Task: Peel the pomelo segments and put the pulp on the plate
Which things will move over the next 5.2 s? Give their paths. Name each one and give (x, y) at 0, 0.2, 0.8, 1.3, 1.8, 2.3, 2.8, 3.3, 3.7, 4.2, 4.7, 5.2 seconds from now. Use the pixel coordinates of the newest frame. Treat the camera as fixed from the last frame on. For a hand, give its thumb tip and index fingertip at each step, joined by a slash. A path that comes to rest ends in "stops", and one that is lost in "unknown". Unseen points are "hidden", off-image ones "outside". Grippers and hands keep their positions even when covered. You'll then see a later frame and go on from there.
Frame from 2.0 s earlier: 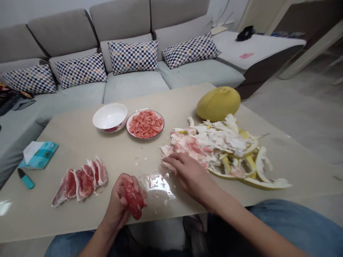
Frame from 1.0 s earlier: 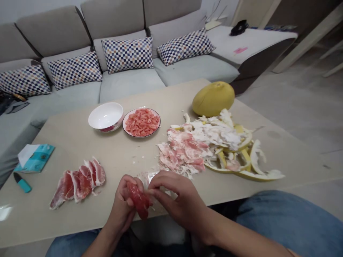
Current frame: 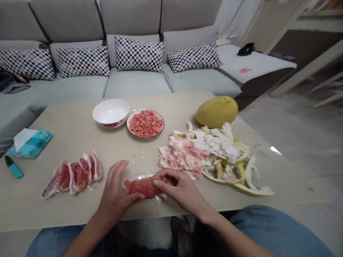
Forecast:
peeled pink pomelo segment: (143, 188) (144, 175) (130, 189) (131, 186) (126, 182) (118, 177) (114, 176) (114, 176) (114, 174) (112, 174) (111, 173) (108, 178)
small pomelo pulp chunk: hidden hidden hidden hidden (150, 182) (152, 130) hidden hidden hidden hidden hidden hidden
small pomelo pulp chunk: hidden hidden hidden hidden hidden hidden hidden hidden (133, 175) (133, 171) (141, 153) hidden
left hand: (139, 192)/(127, 164) (126, 176)/(125, 158) (145, 197)/(138, 180) (142, 196)/(138, 186) (136, 187)/(133, 179) (126, 178)/(125, 171) (123, 178)/(122, 172) (122, 177)/(122, 172) (119, 174)/(121, 171) (120, 175)/(121, 174) (118, 175)/(118, 170) (121, 181)/(118, 175)
right hand: (153, 181)/(153, 181) (157, 173)/(156, 173) (150, 194)/(148, 189) (150, 190)/(147, 190) (153, 179)/(149, 183) (149, 130)/(148, 127) (129, 181)/(130, 176) (128, 180)/(128, 177) (134, 172)/(130, 170) (136, 170)/(132, 171) (141, 151)/(139, 151) (126, 173)/(124, 168)

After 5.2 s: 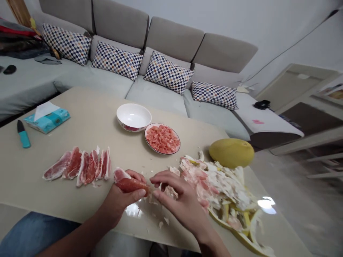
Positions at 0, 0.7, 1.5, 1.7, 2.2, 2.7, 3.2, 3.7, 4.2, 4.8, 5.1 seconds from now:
peeled pink pomelo segment: (131, 184) (132, 186) (135, 189) (136, 191) (134, 194) (132, 201) (132, 200) (133, 202) (135, 211) (136, 198) (137, 194)
left hand: (145, 192)/(140, 184) (143, 192)/(141, 186) (147, 198)/(145, 191) (148, 203)/(146, 196) (148, 202)/(145, 194) (147, 206)/(143, 199) (146, 206)/(142, 199) (146, 205)/(145, 199) (147, 215)/(152, 207) (150, 209)/(147, 197) (150, 204)/(148, 196)
right hand: (153, 186)/(150, 179) (162, 186)/(155, 186) (156, 195)/(152, 198) (159, 200)/(153, 205) (159, 201)/(153, 202) (159, 203)/(153, 203) (162, 207)/(157, 207) (173, 202)/(166, 201) (161, 210)/(154, 210) (169, 207)/(169, 212) (157, 211)/(157, 194)

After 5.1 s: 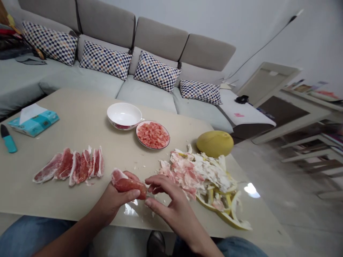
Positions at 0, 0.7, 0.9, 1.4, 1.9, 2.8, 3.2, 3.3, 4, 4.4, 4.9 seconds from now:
peeled pink pomelo segment: (129, 185) (131, 184) (127, 180) (126, 178) (124, 176) (122, 177) (123, 177) (122, 176) (148, 137) (149, 134) (135, 172)
small pomelo pulp chunk: hidden hidden (145, 188) (144, 186) (150, 185) (142, 185) (141, 187) (141, 186) (164, 139) (171, 138) hidden
left hand: (140, 192)/(139, 186) (137, 186)/(139, 183) (135, 183)/(135, 180) (135, 181)/(135, 179) (132, 177)/(130, 174) (138, 181)/(137, 179) (138, 181)/(137, 181) (138, 181)/(137, 181) (159, 136)/(153, 138) (155, 132)/(154, 132) (142, 175)/(141, 170)
right hand: (147, 198)/(146, 183) (145, 194)/(141, 187) (148, 189)/(143, 180) (145, 185)/(143, 177) (151, 183)/(150, 175) (140, 177)/(138, 180) (138, 184)/(137, 183) (140, 182)/(139, 183) (163, 140)/(161, 139) (169, 138)/(165, 138) (148, 179)/(148, 171)

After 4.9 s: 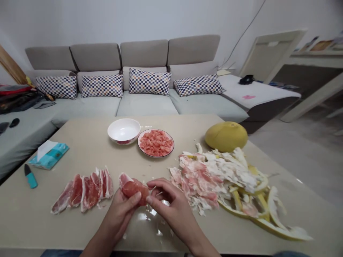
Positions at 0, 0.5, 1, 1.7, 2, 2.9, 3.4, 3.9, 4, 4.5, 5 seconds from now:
peeled pink pomelo segment: (135, 189) (129, 200) (130, 196) (132, 195) (132, 195) (128, 191) (130, 197) (128, 198) (127, 199) (128, 207) (130, 207)
left hand: (142, 191)/(141, 186) (136, 205)/(137, 197) (138, 199)/(136, 193) (139, 196)/(139, 193) (139, 198)/(139, 195) (134, 194)/(133, 189) (137, 204)/(136, 194) (137, 204)/(133, 194) (137, 205)/(133, 195) (139, 207)/(136, 203) (139, 208)/(137, 202)
right hand: (147, 195)/(147, 186) (143, 204)/(140, 201) (142, 199)/(141, 195) (143, 196)/(142, 196) (141, 198)/(142, 197) (155, 141)/(155, 141) (145, 197)/(139, 195) (157, 191)/(154, 193) (158, 192)/(157, 195) (146, 203)/(141, 206) (150, 202)/(146, 206)

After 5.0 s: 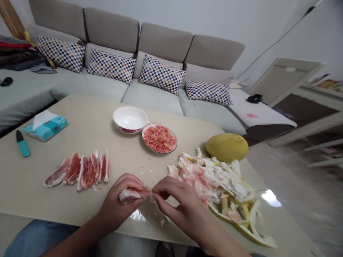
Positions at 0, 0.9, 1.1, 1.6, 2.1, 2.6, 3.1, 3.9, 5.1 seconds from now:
peeled pink pomelo segment: (133, 195) (134, 195) (134, 196) (137, 195) (135, 190) (136, 192) (136, 189) stops
left hand: (143, 198)/(142, 192) (144, 198)/(144, 192) (143, 198)/(143, 192) (144, 196)/(145, 191) (142, 194)/(142, 188) (141, 195)/(142, 190) (140, 190)/(139, 184) (144, 196)/(146, 191) (142, 190)/(143, 186)
right hand: (157, 194)/(153, 197) (157, 197)/(154, 201) (155, 197)/(150, 200) (159, 197)/(156, 202) (153, 194)/(147, 189) (152, 196)/(151, 201) (177, 199)/(172, 198) (143, 199)/(144, 193) (151, 191)/(146, 193)

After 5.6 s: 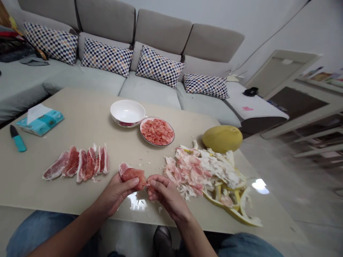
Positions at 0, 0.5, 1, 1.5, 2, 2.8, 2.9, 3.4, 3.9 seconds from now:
peeled pink pomelo segment: (133, 176) (131, 173) (127, 171) (124, 164) stops
small pomelo pulp chunk: (151, 188) (157, 182) (158, 186) (146, 186) (145, 190) stops
left hand: (139, 178)/(138, 174) (137, 175)/(135, 170) (132, 171)/(129, 156) (136, 177)/(141, 175) (143, 190)/(141, 188) (140, 188)/(142, 188) (139, 187)/(143, 188) (136, 190)/(141, 193) (139, 189)/(143, 185)
right hand: (150, 180)/(147, 183) (158, 178)/(154, 178) (161, 181)/(157, 180) (148, 183)/(146, 182) (143, 188)/(142, 184) (144, 185)/(144, 185) (143, 186)/(144, 185) (143, 189)/(141, 189) (147, 187)/(144, 191)

